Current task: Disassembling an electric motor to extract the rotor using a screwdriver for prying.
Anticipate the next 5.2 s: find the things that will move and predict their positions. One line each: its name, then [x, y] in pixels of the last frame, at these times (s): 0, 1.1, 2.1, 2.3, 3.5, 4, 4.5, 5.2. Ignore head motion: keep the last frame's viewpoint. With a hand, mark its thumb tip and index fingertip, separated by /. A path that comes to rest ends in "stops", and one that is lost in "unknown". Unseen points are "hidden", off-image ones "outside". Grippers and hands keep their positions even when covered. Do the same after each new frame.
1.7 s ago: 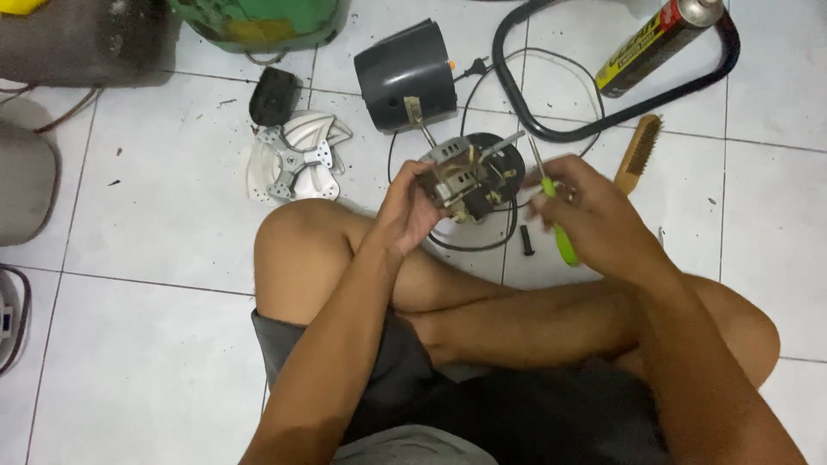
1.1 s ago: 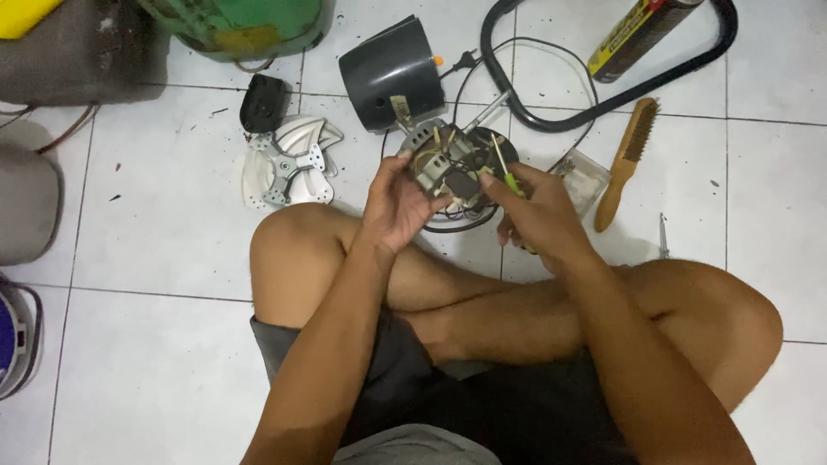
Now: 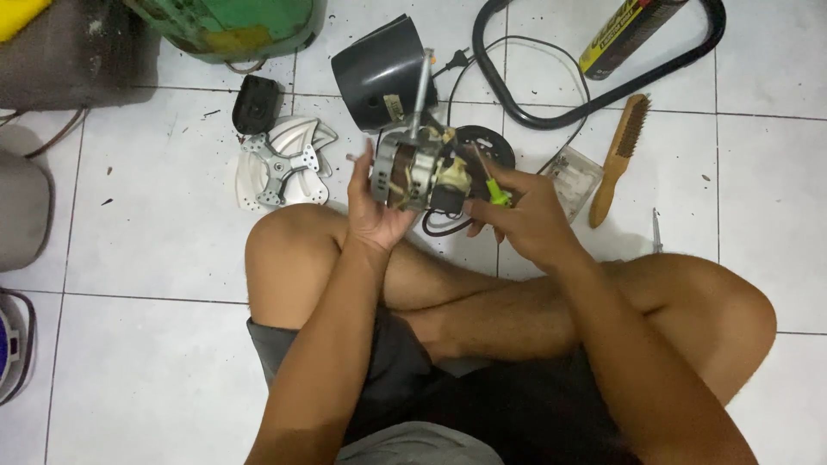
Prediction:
metal electric fan motor: [416, 172] [450, 169] [462, 174] [457, 184] [430, 176] [443, 179] [457, 179] [450, 176]
green-handled screwdriver: [498, 194] [538, 170] [523, 173] [507, 181] [481, 197] [482, 158] [490, 168] [495, 170]
small black capacitor with wires: [447, 199] [475, 139] [458, 163] [449, 173] hidden hidden hidden [436, 186]
left hand: [369, 143]/[407, 137] [398, 144]/[449, 167] [420, 138]/[432, 152] [423, 150]/[425, 139] [421, 168]/[403, 154] [433, 174]/[418, 155] [434, 190]/[436, 165] [458, 198]/[434, 148]
right hand: [465, 205]/[470, 156] [498, 167]/[502, 149] [487, 169]/[493, 144] [472, 179]/[478, 156] [484, 215]/[471, 185] [462, 159]/[464, 176] [471, 180]/[464, 159] [481, 177]/[465, 152]

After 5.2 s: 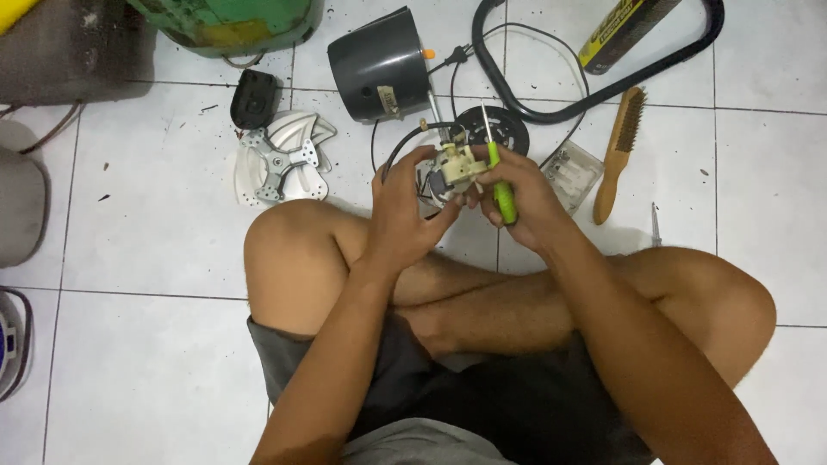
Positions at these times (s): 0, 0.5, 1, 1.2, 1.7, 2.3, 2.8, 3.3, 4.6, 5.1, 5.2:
green-handled screwdriver: [496, 168] [489, 159] [485, 199] [483, 199] [485, 186] [481, 191] [482, 191] [487, 205] [473, 195] stops
small black capacitor with wires: [437, 185] [428, 175] [420, 167] [423, 162] stops
left hand: [459, 197]/[435, 146] [450, 187]/[428, 167] [436, 177]/[413, 160] [436, 173]/[415, 156] [436, 170]/[420, 155] stops
right hand: [482, 175]/[466, 150] [473, 165]/[465, 138] [479, 204]/[474, 177] [477, 204]/[469, 181] [482, 194]/[471, 172] [477, 200]/[466, 175] [478, 199]/[467, 175] [481, 186]/[468, 173] [490, 190]/[488, 225] [483, 188]/[482, 231] [482, 188]/[483, 229]

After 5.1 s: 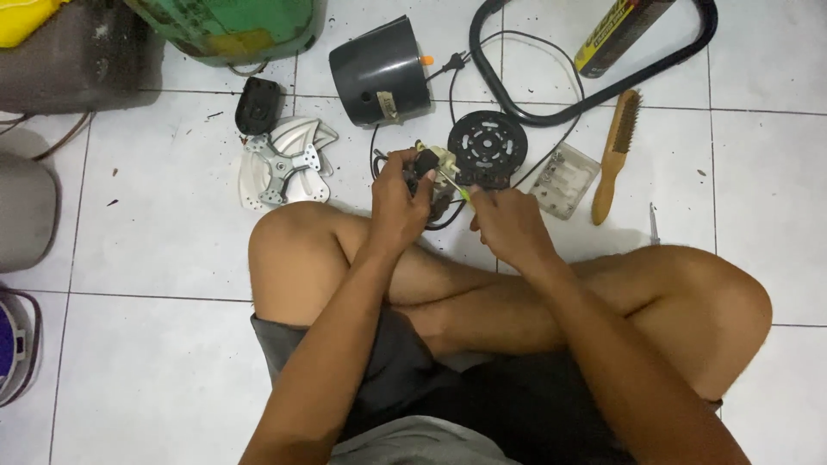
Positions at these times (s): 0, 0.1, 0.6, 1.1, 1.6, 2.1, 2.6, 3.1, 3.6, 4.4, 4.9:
green-handled screwdriver: [467, 196] [469, 195] [472, 196] [481, 196] [479, 195] [478, 194] [478, 196] [477, 198] [471, 195] [479, 195] [479, 182]
right hand: [479, 188]/[478, 231] [478, 188]/[479, 228] [480, 194]/[483, 227] [480, 190]/[495, 219] [477, 201]/[495, 201] [475, 200]/[494, 194] [477, 205]/[494, 197] [478, 201]/[494, 198] [489, 193]/[487, 223] [472, 195]/[483, 198] [474, 186]/[469, 189]

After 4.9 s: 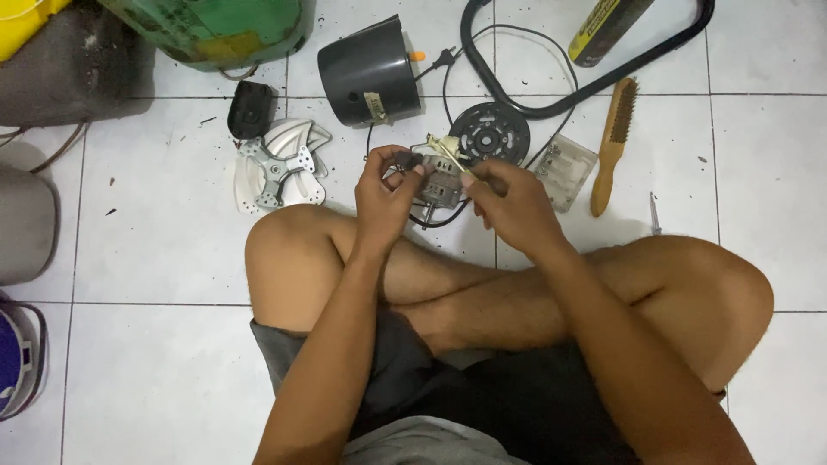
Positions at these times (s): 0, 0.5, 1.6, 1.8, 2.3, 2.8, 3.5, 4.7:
green-handled screwdriver: [473, 177] [607, 145] [665, 161] [681, 165] [623, 188] [560, 192] [524, 200] [508, 184]
small black capacitor with wires: [408, 161] [410, 159] [405, 155] [409, 151] [344, 138] [353, 157] [333, 158] [340, 163]
left hand: [421, 169]/[411, 151] [421, 169]/[409, 151] [417, 163]/[408, 145] [418, 161]/[407, 139] [343, 135]/[328, 141] [354, 159]/[347, 157] [330, 167]/[339, 165] [472, 197]/[427, 163]
right hand: [468, 181]/[463, 185] [604, 142]/[591, 147] [602, 158]/[604, 163] [600, 154]/[599, 157] [532, 151]/[530, 156] [498, 180]/[504, 192] [489, 194]/[502, 204] [499, 178]/[494, 178]

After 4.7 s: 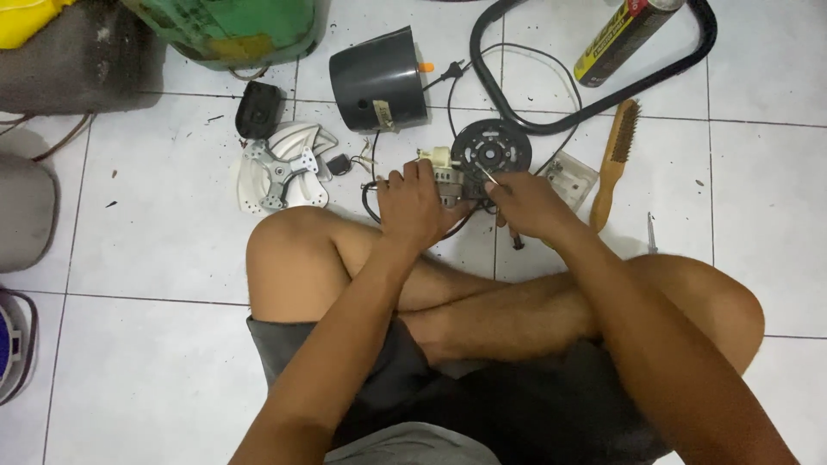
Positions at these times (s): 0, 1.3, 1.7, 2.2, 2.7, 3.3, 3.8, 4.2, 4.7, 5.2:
metal electric fan motor: [439, 185] [471, 174] [466, 169] [467, 160] [449, 174] [445, 178] [441, 186] stops
green-handled screwdriver: [503, 192] [524, 207] [523, 205] [523, 201] [508, 209] [503, 211] [505, 221] [504, 222] [505, 218] [521, 166]
left hand: [468, 203]/[426, 167] [460, 206]/[468, 169] [462, 192]/[466, 170] [466, 192]/[438, 158] [466, 186]/[438, 136] [469, 191]/[442, 139] [459, 196]/[435, 164] [460, 195]/[441, 165] [454, 193]/[445, 155] [459, 201]/[447, 165]
right hand: [495, 186]/[490, 186] [477, 171]/[481, 169] [483, 186]/[482, 146] [499, 176]/[490, 127] [474, 201]/[467, 151] [469, 206]/[462, 160] [462, 213]/[460, 181] [476, 214]/[464, 199] [490, 213]/[486, 199] [527, 185]/[526, 154]

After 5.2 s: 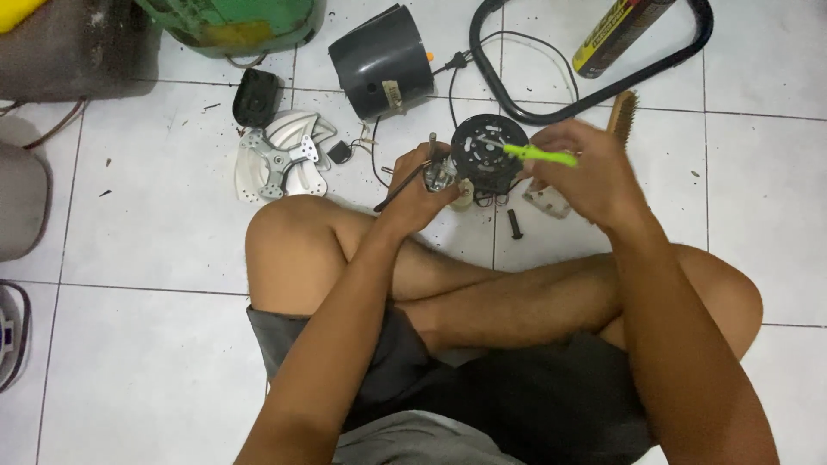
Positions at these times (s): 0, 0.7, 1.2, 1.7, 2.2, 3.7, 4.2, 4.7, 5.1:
green-handled screwdriver: [527, 152] [516, 157] [507, 153] [492, 161] [489, 165] [472, 173] [479, 177] hidden hidden
left hand: [463, 189]/[451, 152] [464, 187]/[448, 151] [466, 187]/[448, 156] [468, 196]/[455, 158] [473, 187]/[468, 163] stops
right hand: [532, 171]/[532, 140] [509, 155]/[522, 149] [502, 153]/[513, 146] [484, 152]/[499, 148] [486, 164]/[485, 161] [485, 184]/[493, 167] [478, 139]/[505, 156] [478, 146]/[488, 160] [482, 171]/[491, 177]

